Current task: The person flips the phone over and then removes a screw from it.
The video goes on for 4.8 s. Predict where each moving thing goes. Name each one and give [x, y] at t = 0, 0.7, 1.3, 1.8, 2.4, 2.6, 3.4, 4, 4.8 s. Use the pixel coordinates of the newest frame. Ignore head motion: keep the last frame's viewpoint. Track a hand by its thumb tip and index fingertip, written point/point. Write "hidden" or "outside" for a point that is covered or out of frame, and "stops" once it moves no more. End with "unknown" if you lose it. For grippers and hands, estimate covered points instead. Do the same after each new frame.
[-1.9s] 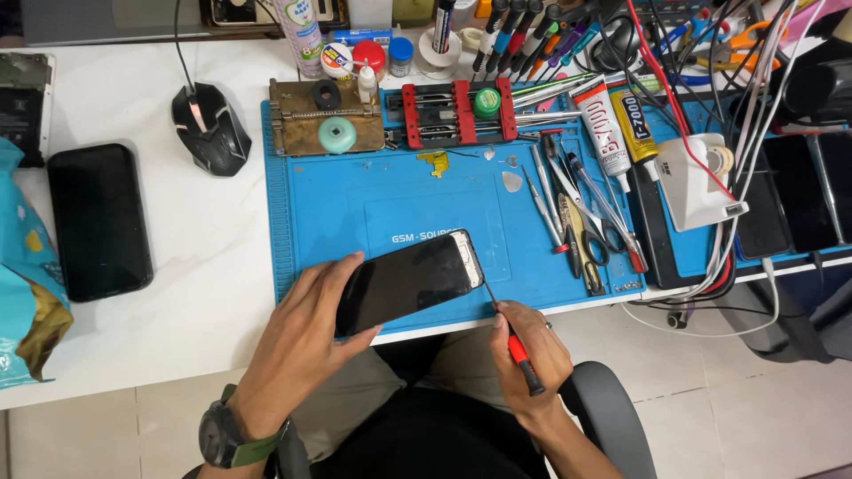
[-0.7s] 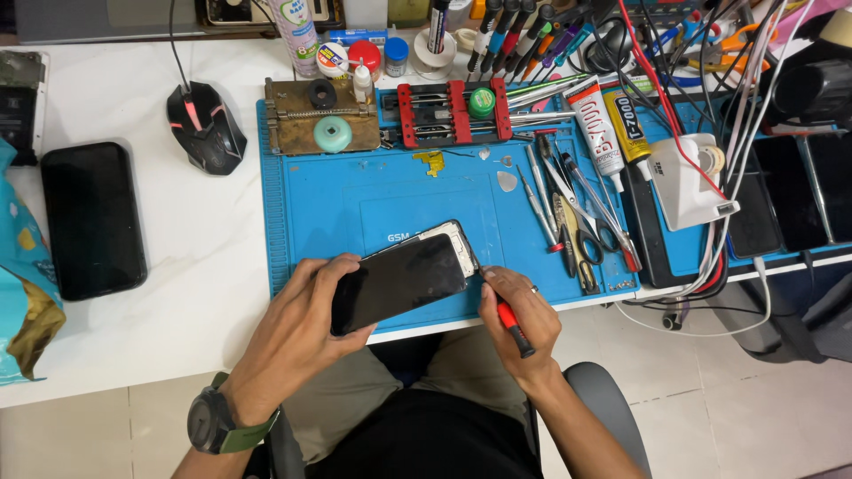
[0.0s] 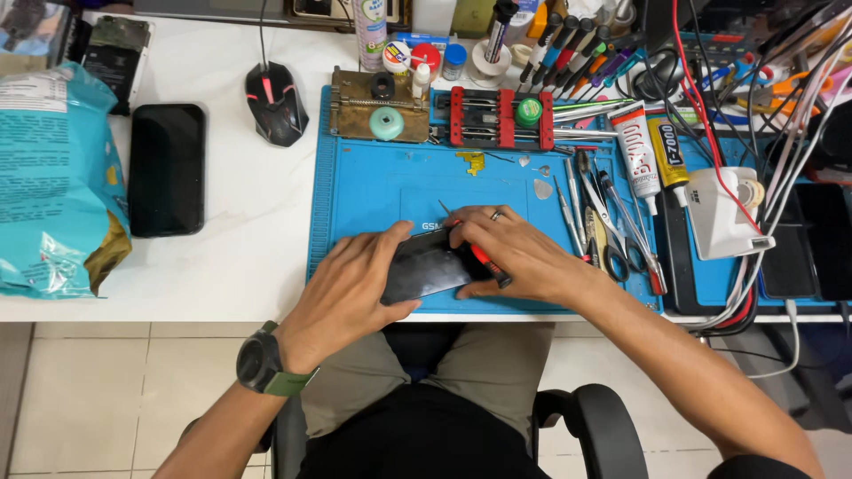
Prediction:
smartphone with loose screen: [426, 269] [473, 197] [483, 188] [474, 187] [459, 202] [457, 206] [435, 222] [433, 224] [440, 224]
red and black screwdriver: [479, 253] [537, 231] [540, 233] [542, 229] [521, 266] [521, 269] [503, 297] stops
left hand: [408, 305]/[409, 225] [483, 281]/[411, 117] [495, 226]/[458, 142] [474, 217]/[451, 144] [446, 228]/[453, 171] [442, 233]/[455, 170] [409, 261]/[436, 219] [409, 265]/[437, 200] [408, 285]/[457, 188]
right hand: [457, 299]/[455, 249] [480, 255]/[519, 214] [506, 219]/[524, 208] [498, 210]/[521, 202] [443, 257]/[509, 238] [441, 262]/[509, 240] [421, 281]/[495, 262] [419, 288]/[488, 261] [419, 291]/[491, 264]

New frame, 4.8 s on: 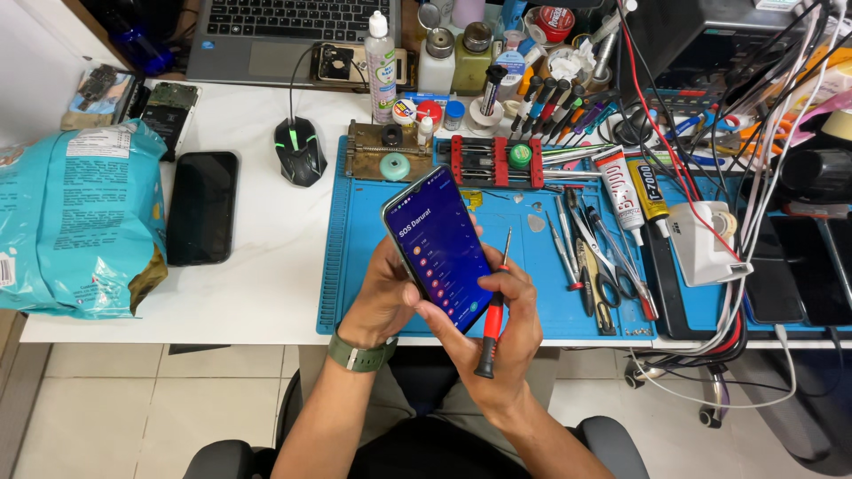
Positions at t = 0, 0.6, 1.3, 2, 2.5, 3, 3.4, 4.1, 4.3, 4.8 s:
smartphone with loose screen: [439, 247] [430, 249] [425, 252] [473, 254] [434, 295] [437, 300] [445, 297] [433, 305] stops
red and black screwdriver: [494, 315] [484, 317] [482, 329] [500, 300] [500, 306] [486, 297] [576, 268] [525, 262] [478, 260] [453, 256]
left hand: [411, 296]/[454, 217] [410, 292]/[445, 215] [409, 281]/[442, 217] [484, 290]/[441, 190] [434, 336]/[414, 234] [424, 335]/[418, 251] [412, 332]/[406, 252] [400, 341]/[395, 275] [403, 341]/[398, 282] [403, 352]/[391, 282]
right hand: [421, 308]/[485, 283] [409, 314]/[474, 285] [418, 330]/[470, 301] [458, 327]/[486, 282] [465, 346]/[472, 299] [490, 325]/[469, 292] [538, 255]/[521, 247] [486, 267]/[484, 261] [443, 267]/[437, 263] [418, 266]/[415, 266]

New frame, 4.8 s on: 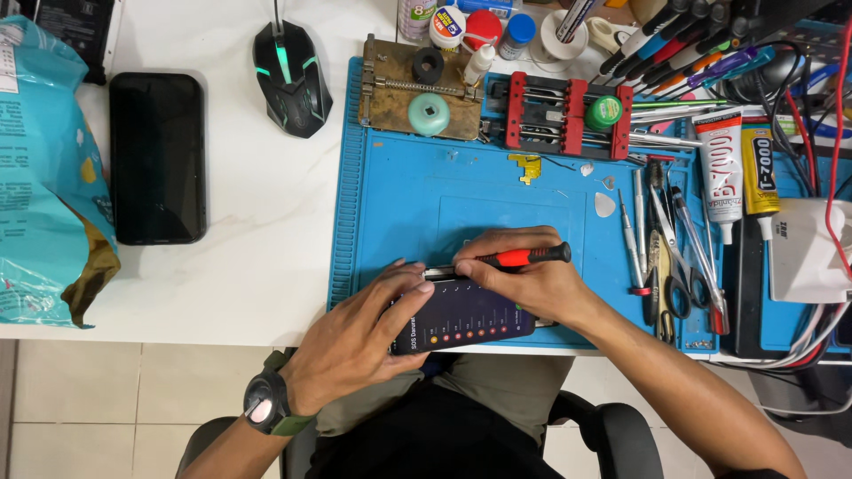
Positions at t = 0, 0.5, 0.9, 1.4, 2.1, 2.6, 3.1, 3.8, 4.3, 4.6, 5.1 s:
red and black screwdriver: [510, 258] [502, 261] [502, 264] [532, 265] [592, 260] [515, 268] [508, 263] [593, 249] [632, 251] [646, 265] [556, 272]
left hand: [429, 354]/[426, 288] [426, 355]/[426, 285] [428, 354]/[427, 283] [428, 359]/[440, 291] [430, 357]/[441, 283] [435, 354]/[440, 281] stops
right hand: [463, 267]/[457, 264] [457, 272]/[452, 262] [459, 272]/[453, 263] [488, 270]/[483, 262] [550, 261]/[548, 268] [475, 274]/[467, 263] [467, 271]/[459, 263] [545, 251]/[541, 259] [584, 250]/[578, 252] [590, 257]/[581, 258] [515, 278]/[507, 264]

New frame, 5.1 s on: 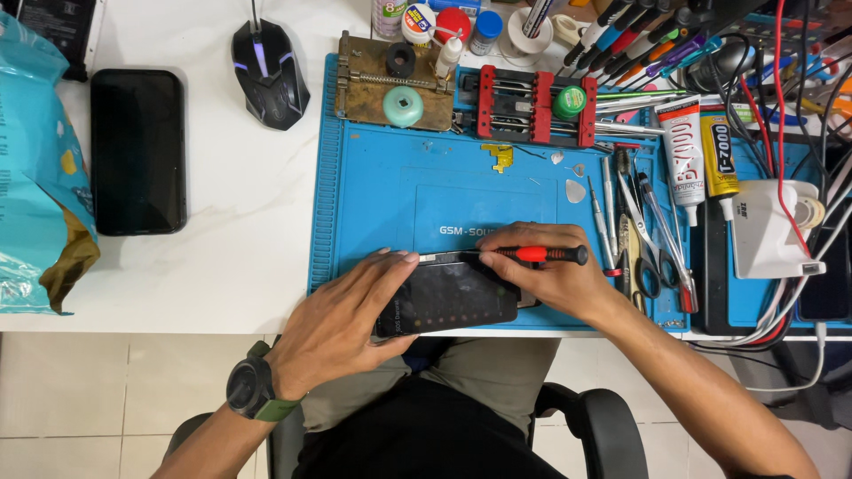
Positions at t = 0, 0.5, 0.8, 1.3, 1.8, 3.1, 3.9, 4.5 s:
red and black screwdriver: [526, 253] [569, 249] [590, 246] [508, 265] [554, 262] [589, 257] [515, 283] [550, 279]
right hand: [488, 260]/[480, 247] [526, 248]/[522, 247] [541, 245]/[538, 246] [470, 272]/[459, 257] [517, 267]/[510, 257] [549, 256]/[546, 254] [474, 282]/[469, 270] [508, 273]/[506, 265]

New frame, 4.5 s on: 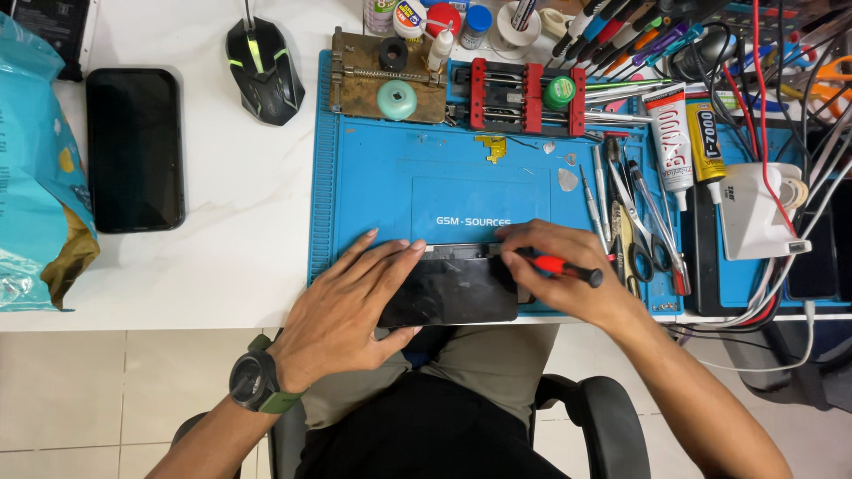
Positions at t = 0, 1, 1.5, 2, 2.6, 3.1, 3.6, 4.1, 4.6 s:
red and black screwdriver: [547, 263] [570, 256] [594, 242] [593, 245] [597, 248] [588, 247] [569, 265] [555, 252] [556, 238]
right hand: [506, 259]/[504, 252] [527, 251]/[523, 244] [547, 242]/[545, 243] [548, 240]/[550, 248] [550, 240]/[549, 246] [545, 242]/[544, 243] [528, 259]/[524, 246] [512, 250]/[506, 243] [516, 238]/[514, 240]

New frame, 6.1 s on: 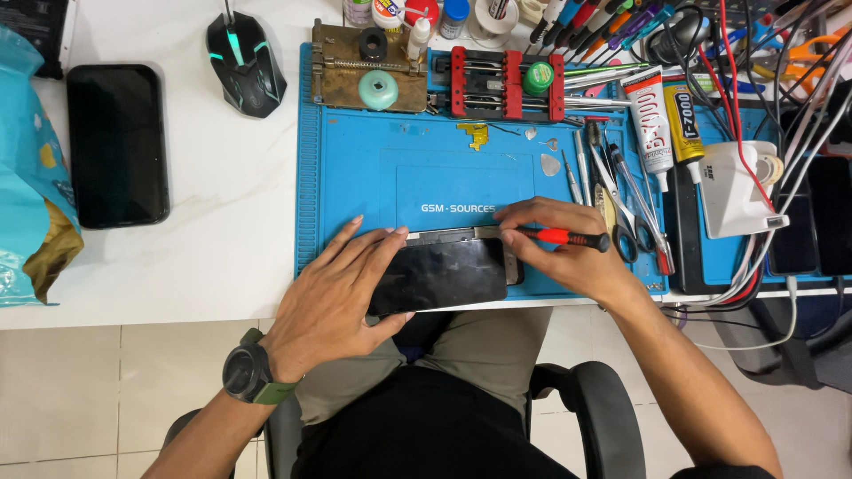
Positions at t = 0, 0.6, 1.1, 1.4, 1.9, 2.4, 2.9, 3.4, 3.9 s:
red and black screwdriver: [551, 236] [552, 237] [580, 246] [554, 276] [543, 283] [570, 274] [550, 276] [568, 244] [565, 270]
right hand: [505, 238]/[501, 227] [502, 236]/[497, 230] [531, 231]/[527, 232] [516, 253]/[515, 246] [512, 252]/[511, 247] [532, 244]/[531, 237] [518, 248]/[519, 238] [532, 230]/[531, 213] [540, 238]/[536, 231]

